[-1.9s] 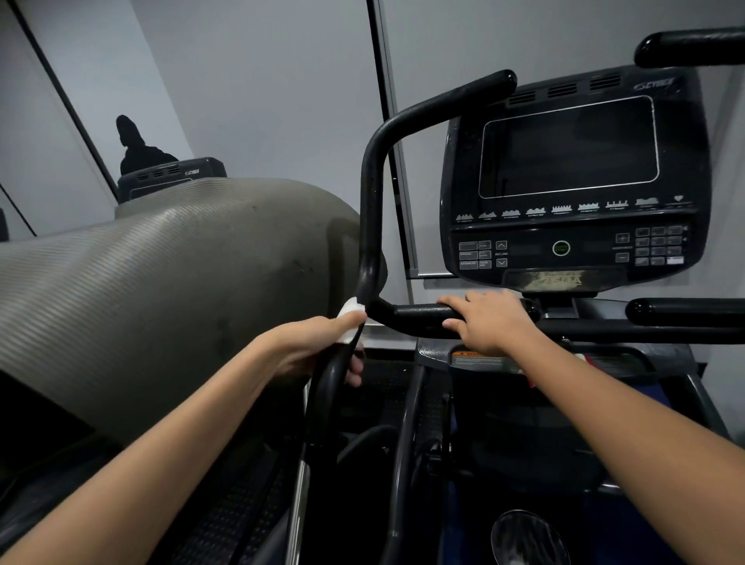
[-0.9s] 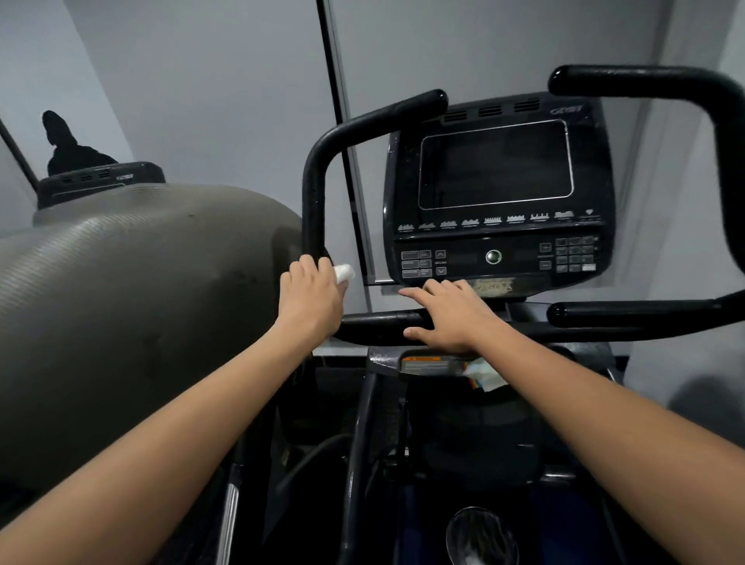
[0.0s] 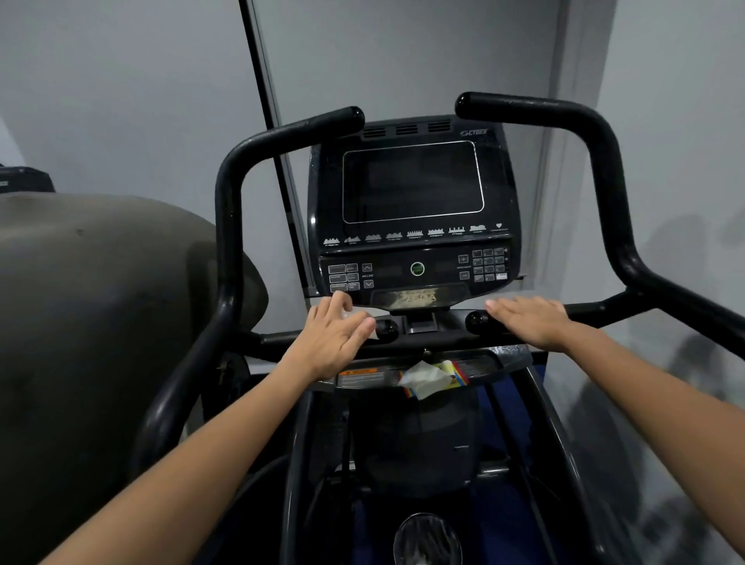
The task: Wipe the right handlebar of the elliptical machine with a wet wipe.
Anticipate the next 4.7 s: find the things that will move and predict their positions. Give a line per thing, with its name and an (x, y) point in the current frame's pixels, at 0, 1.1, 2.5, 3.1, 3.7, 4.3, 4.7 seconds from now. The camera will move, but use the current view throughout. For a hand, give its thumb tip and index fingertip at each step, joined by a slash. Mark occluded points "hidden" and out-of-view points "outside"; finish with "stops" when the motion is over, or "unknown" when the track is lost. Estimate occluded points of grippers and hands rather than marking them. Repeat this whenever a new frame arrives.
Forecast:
white wet wipe: (355, 315) hidden (362, 328) hidden hidden (287, 335) (301, 336)
left hand: (369, 319)/(367, 327) (362, 314)/(358, 321) (359, 334)/(358, 332) (407, 321)/(399, 335) (350, 316)/(344, 322) (305, 337)/(273, 349) (299, 331)/(306, 333)
right hand: (489, 299)/(490, 297) (499, 295)/(502, 322) stops

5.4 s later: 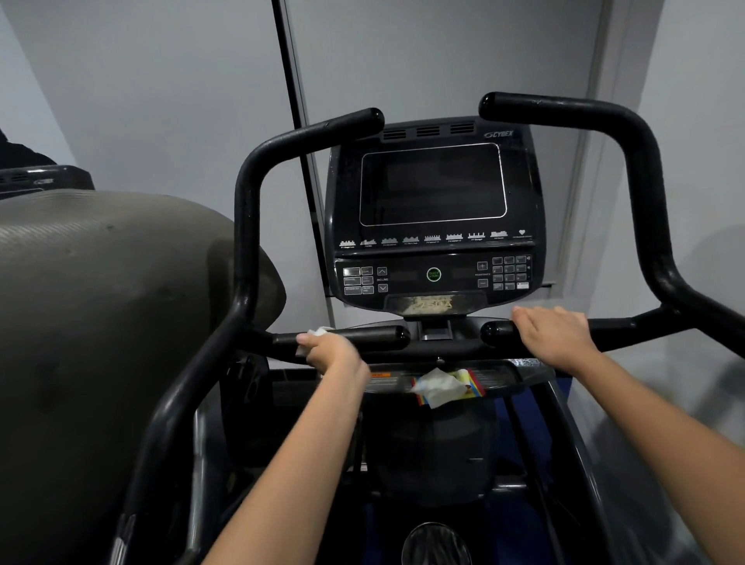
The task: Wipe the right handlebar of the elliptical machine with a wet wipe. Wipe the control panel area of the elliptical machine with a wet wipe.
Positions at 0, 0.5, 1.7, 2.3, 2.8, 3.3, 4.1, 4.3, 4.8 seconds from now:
white wet wipe: (318, 333) (304, 341) (341, 335) hidden hidden hidden (342, 307) (327, 182) (358, 69)
left hand: (304, 333)/(325, 336) (284, 337)/(294, 341) (369, 325)/(336, 337) (331, 319)/(323, 335) (381, 326)/(380, 343) (369, 318)/(362, 325) (334, 284)/(342, 310) (311, 156)/(319, 188) (341, 32)/(349, 71)
right hand: (520, 308)/(524, 331) (519, 307)/(524, 332) (521, 306)/(523, 333) (517, 308)/(517, 329) (568, 306)/(578, 332) (567, 306)/(579, 333) (558, 287)/(563, 312) (559, 178)/(554, 217) (541, 40)/(535, 72)

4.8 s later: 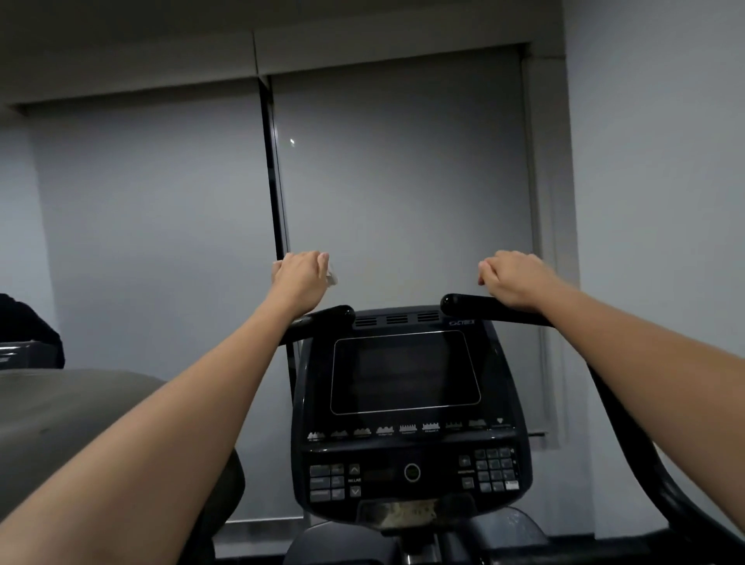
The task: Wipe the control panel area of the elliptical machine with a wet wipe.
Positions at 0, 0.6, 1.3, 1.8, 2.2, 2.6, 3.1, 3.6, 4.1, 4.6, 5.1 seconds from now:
white wet wipe: (331, 278) (329, 297) (326, 317) (315, 313) (272, 331) (350, 310) (273, 325) (312, 323) (273, 333) (292, 326) (236, 345)
left hand: (317, 252)/(322, 280) (326, 302)/(319, 317) (323, 328)/(320, 319) (317, 312)/(310, 315) (263, 322)/(261, 335) (342, 307)/(338, 309) (280, 324)/(264, 337) (313, 336)/(305, 319) (277, 344)/(268, 326) (296, 325)/(286, 337) (239, 338)/(234, 362)
right hand: (486, 260)/(485, 279) (456, 281)/(462, 295) (478, 284)/(478, 292) (481, 291)/(495, 292) (487, 294)/(493, 298) (489, 294)/(493, 298) (487, 295)/(489, 296) (487, 294)/(488, 296) (487, 294)/(489, 296) (488, 295)/(489, 296) (430, 289)/(422, 283)

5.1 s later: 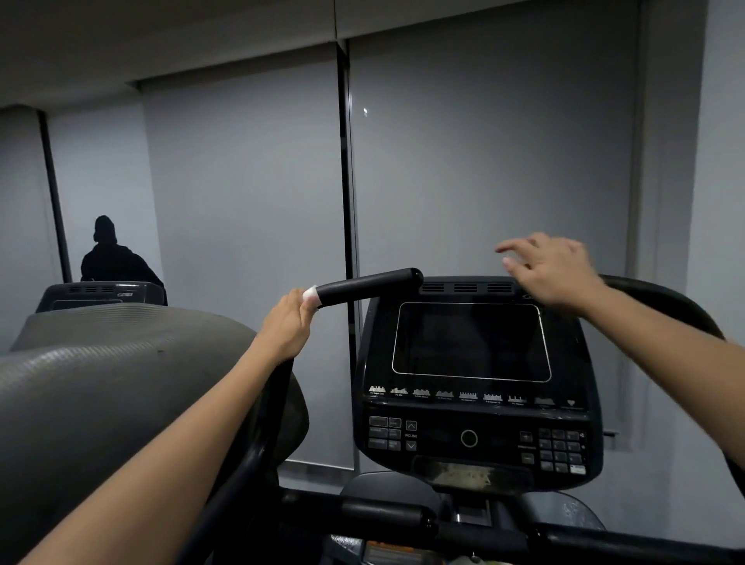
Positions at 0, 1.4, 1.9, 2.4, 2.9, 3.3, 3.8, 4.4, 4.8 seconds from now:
white wet wipe: (311, 296) (279, 364) (281, 355) (288, 331) (276, 400) (267, 445) (273, 414) (275, 406) (342, 296)
left hand: (314, 290)/(308, 312) (292, 363)/(275, 370) (296, 356)/(279, 357) (293, 334)/(298, 342) (297, 400)/(278, 391) (281, 464)/(246, 447) (283, 420)/(266, 421) (287, 419)/(270, 412) (341, 302)/(337, 281)
right hand: (507, 256)/(497, 250) (349, 274)/(347, 277) (349, 274)/(347, 277) (349, 273)/(347, 277) (349, 272)/(348, 276) (349, 273)/(349, 278) (349, 272)/(349, 277) (350, 272)/(349, 276) (407, 258)/(402, 256)

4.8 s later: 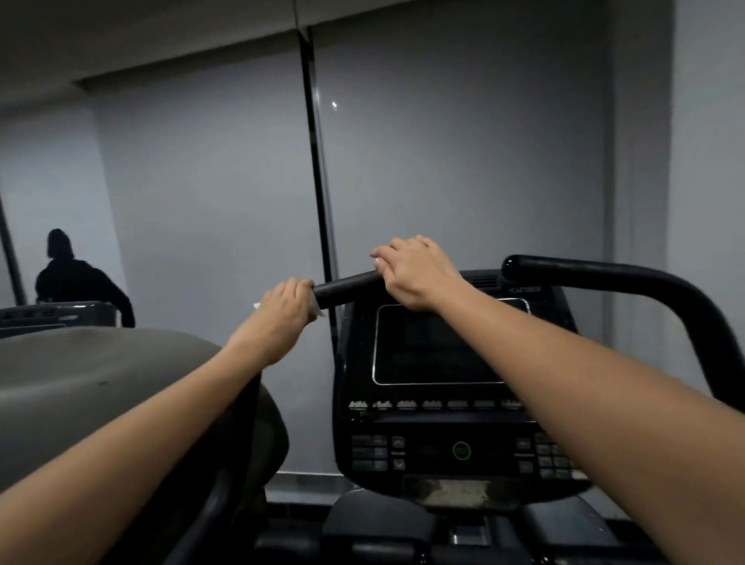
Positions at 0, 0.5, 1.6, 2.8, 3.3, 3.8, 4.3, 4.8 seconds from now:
white wet wipe: (312, 304) (412, 277) (394, 275) (604, 280) (565, 277) (714, 306) (623, 268) (666, 279)
left hand: (311, 311)/(306, 288) (410, 283)/(407, 255) (396, 281)/(387, 275) (592, 291)/(586, 267) (580, 256)/(537, 268) (728, 275)/(675, 276) (607, 257)/(597, 255) (660, 283)/(634, 288)
right hand: (381, 258)/(376, 256) (518, 237)/(513, 242) (612, 257)/(594, 253) (702, 376)/(722, 342) (706, 374)/(720, 344) (705, 373)/(718, 348) (714, 369)/(728, 345) (705, 376)/(716, 351)

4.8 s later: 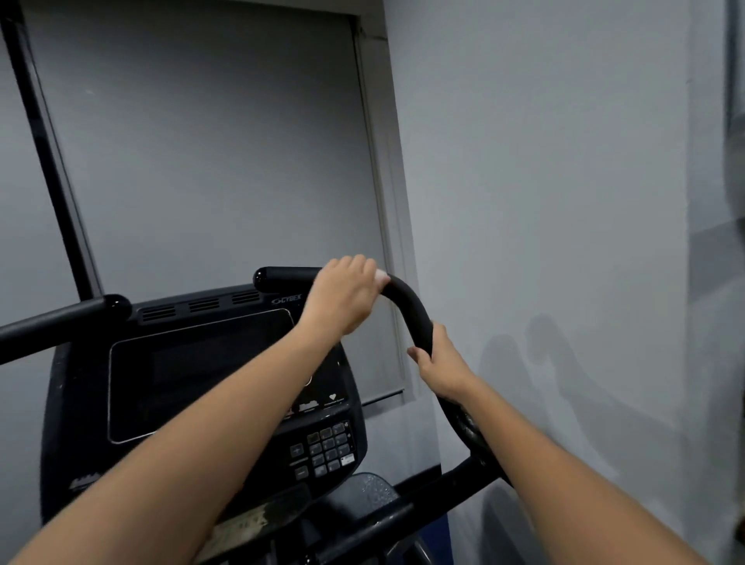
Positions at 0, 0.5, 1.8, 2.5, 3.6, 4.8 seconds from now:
white wet wipe: (382, 277) hidden (316, 279) (355, 279) (309, 280) (406, 294)
left hand: (378, 281)/(364, 287) (366, 264)/(360, 274) (310, 291)/(309, 265) (350, 293)/(346, 270) (304, 293)/(303, 267) (382, 290)/(396, 276)

